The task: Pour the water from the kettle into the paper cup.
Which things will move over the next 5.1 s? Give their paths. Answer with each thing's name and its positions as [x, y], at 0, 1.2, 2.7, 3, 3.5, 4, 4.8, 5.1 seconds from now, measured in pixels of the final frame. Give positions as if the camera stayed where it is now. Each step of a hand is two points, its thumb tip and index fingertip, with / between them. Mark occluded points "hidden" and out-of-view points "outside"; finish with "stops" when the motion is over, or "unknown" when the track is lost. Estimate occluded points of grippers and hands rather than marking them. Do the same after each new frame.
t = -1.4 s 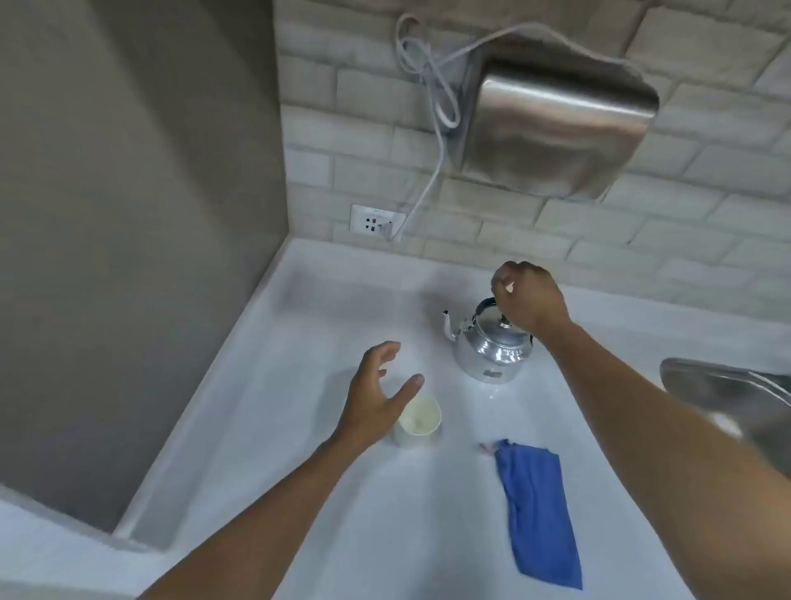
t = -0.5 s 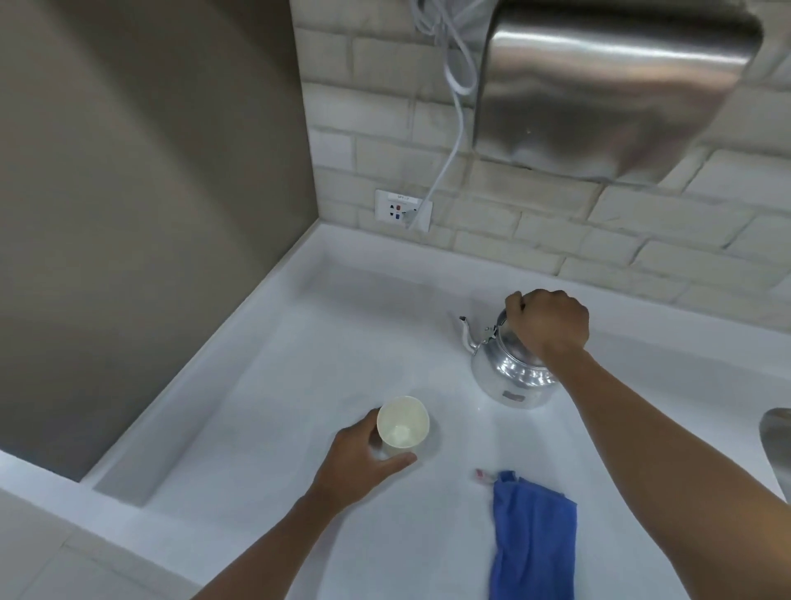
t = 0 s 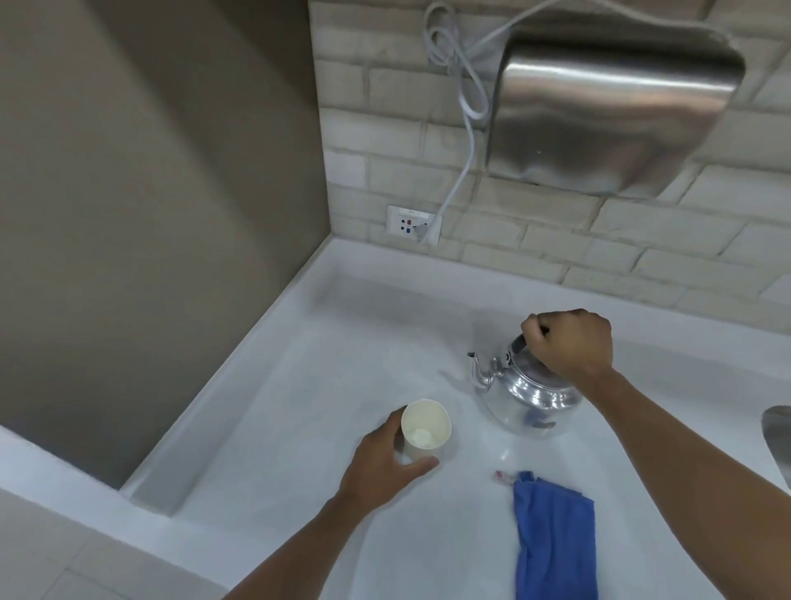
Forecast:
silver kettle with black handle: [529, 391] [507, 432] [506, 422] stops
right hand: [541, 321]/[556, 350] [501, 364]/[522, 388] [492, 365]/[512, 383] stops

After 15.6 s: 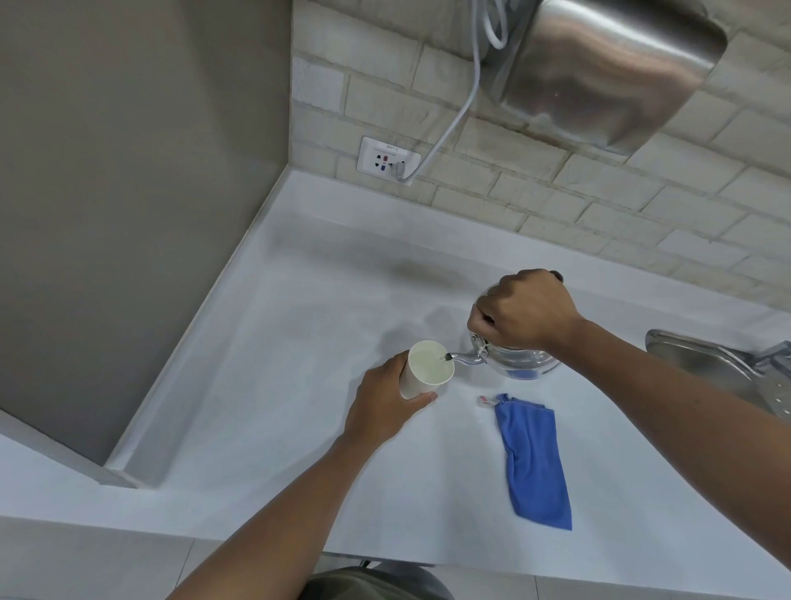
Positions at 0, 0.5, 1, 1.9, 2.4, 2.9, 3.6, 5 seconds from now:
silver kettle with black handle: [515, 345] [516, 344] [516, 345] [515, 344] [516, 344] [515, 344] [517, 345] [503, 311]
right hand: [493, 298]/[518, 314] [493, 298]/[517, 314] [492, 298]/[517, 314] [491, 298]/[515, 313] [491, 299]/[515, 315] [489, 298]/[516, 314] [495, 301]/[518, 314] [523, 257]/[537, 277]

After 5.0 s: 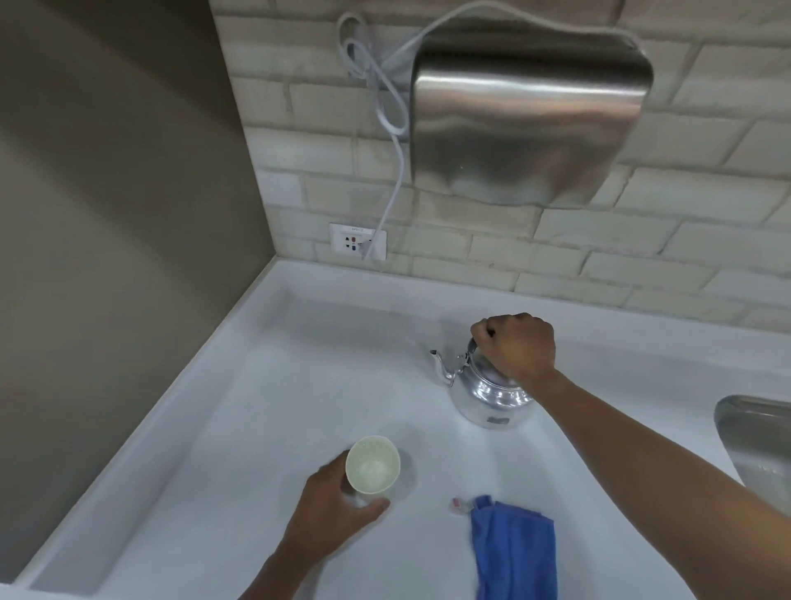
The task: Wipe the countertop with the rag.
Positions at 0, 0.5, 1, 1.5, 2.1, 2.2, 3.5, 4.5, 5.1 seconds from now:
blue rag: [514, 552] [514, 552] [503, 586] outside outside outside [506, 503] [502, 486] [460, 519]
left hand: [389, 509]/[375, 460] [384, 510]/[372, 461] [332, 534]/[326, 492] [325, 576]/[323, 514] [325, 586]/[322, 515] [325, 586]/[321, 513] [337, 577]/[335, 528] stops
right hand: [493, 329]/[509, 352] [479, 332]/[482, 329] [496, 546]/[497, 514] [442, 598]/[452, 550] [434, 597]/[445, 547] outside/[433, 579] [494, 500]/[495, 455] [491, 484]/[481, 453] [454, 525]/[441, 481]

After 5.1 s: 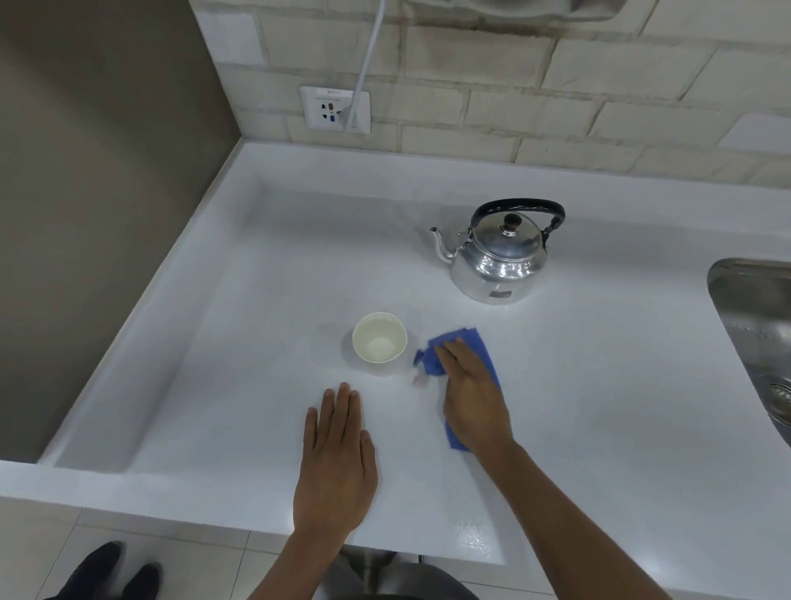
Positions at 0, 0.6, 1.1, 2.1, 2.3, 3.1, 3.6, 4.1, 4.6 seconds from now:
blue rag: [463, 385] [474, 391] [485, 395] [486, 480] [453, 442] [418, 469] [441, 463] [433, 452] [409, 443]
left hand: [358, 435]/[349, 398] [358, 437]/[350, 398] [357, 435]/[349, 398] [342, 450]/[339, 412] [299, 447]/[307, 410] [286, 438]/[289, 389] stops
right hand: [459, 389]/[445, 354] [469, 391]/[450, 356] [479, 392]/[455, 364] [475, 478]/[459, 428] [444, 448]/[438, 403] [416, 468]/[401, 426] [443, 464]/[428, 429] [429, 451]/[421, 411] [401, 444]/[391, 402]

